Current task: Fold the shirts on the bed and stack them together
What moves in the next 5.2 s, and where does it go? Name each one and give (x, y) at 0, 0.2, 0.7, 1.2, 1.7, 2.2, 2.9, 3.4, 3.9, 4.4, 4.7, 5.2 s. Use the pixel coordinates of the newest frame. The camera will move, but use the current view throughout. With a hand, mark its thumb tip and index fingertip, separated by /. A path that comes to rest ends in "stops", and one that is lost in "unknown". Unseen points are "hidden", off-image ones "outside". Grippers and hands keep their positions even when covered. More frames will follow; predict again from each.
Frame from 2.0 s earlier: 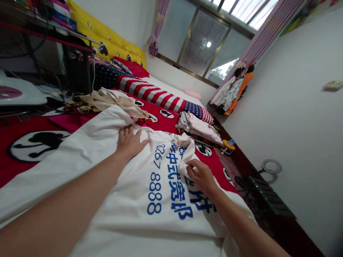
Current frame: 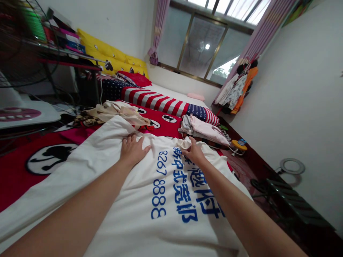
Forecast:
white T-shirt with blue print: (153, 186) (153, 186) (154, 189) (153, 189) (153, 190) (152, 188) (151, 206) (148, 197) (148, 196) (149, 197) (149, 196) (152, 197)
left hand: (149, 146)/(143, 137) (149, 146)/(143, 137) (150, 146)/(143, 136) (150, 145)/(143, 137) (149, 153)/(151, 148) outside outside (94, 146)/(87, 138) (88, 141)/(78, 136) (151, 167)/(153, 156) (154, 172)/(155, 157) (154, 172)/(155, 156)
right hand: (184, 152)/(189, 138) (182, 146)/(184, 141) (178, 140)/(187, 130) (204, 167)/(204, 158) (272, 223)/(262, 216) (259, 233)/(268, 246) (261, 223)/(262, 216) (195, 190)/(195, 180) (196, 190)/(196, 179) (197, 190)/(196, 179) (196, 190)/(196, 176) (168, 177)/(172, 160)

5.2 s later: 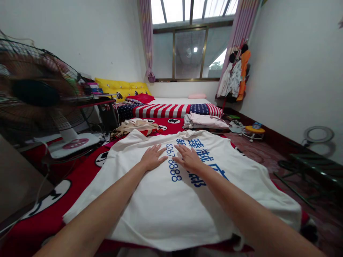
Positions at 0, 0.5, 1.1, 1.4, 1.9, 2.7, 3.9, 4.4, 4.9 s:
right hand: (176, 156)/(178, 145) (210, 147)/(221, 144) (194, 143)/(197, 140) (194, 143)/(196, 140) (187, 141)/(186, 141) (187, 142)/(185, 141) (197, 130)/(198, 127) (213, 129)/(218, 126) (213, 131)/(215, 128)

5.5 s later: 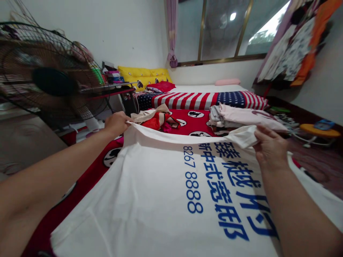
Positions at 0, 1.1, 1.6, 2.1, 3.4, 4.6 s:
white T-shirt with blue print: (185, 191) (187, 203) (189, 202) (188, 195) (188, 199) (189, 196)
left hand: (133, 122)/(133, 121) (122, 146)/(128, 145) (165, 153)/(171, 155) (269, 207)/(267, 181) (261, 195)/(264, 186) (255, 186)/(261, 186)
right hand: (254, 131)/(261, 126) (290, 174)/(284, 165) (279, 189)/(280, 192) (261, 137)/(258, 136) (256, 147)/(252, 145) unknown

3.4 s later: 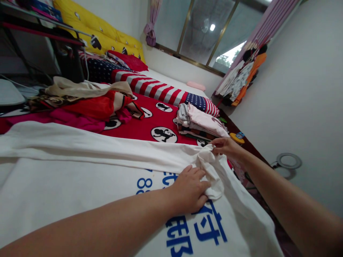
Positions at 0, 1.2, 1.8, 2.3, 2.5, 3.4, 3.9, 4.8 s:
white T-shirt with blue print: (137, 208) (138, 206) (136, 210) (139, 207) (138, 207) (132, 220) (132, 218) (133, 221)
left hand: (208, 198)/(211, 189) (205, 189)/(209, 188) (204, 190)/(207, 190) (201, 190)/(216, 177) (199, 182)/(212, 174) (97, 163)/(97, 165) (27, 149)/(48, 151) (123, 158)/(130, 156)

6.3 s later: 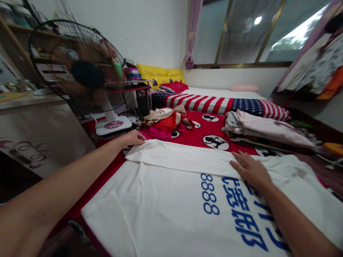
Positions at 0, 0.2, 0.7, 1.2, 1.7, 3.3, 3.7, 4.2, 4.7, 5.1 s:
white T-shirt with blue print: (198, 200) (199, 200) (200, 200) (198, 199) (197, 199) (199, 192) (197, 194) (197, 196) stops
left hand: (147, 144)/(146, 143) (148, 146)/(146, 144) (148, 138)/(149, 135) (138, 136)/(140, 135) (144, 140)/(142, 140) (254, 165)/(267, 161) (255, 166)/(267, 161) (273, 179)/(267, 164) stops

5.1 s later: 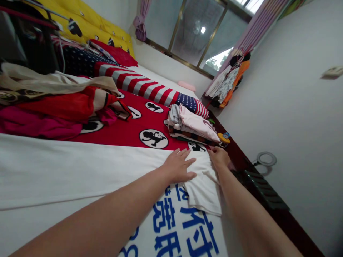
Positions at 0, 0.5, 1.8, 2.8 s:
left hand: (197, 175)/(196, 159) (197, 176)/(196, 159) (193, 197)/(200, 172) (194, 169)/(191, 155)
right hand: (210, 149)/(212, 151) (227, 172)/(226, 171) (221, 176)/(221, 183) (201, 168)/(204, 158)

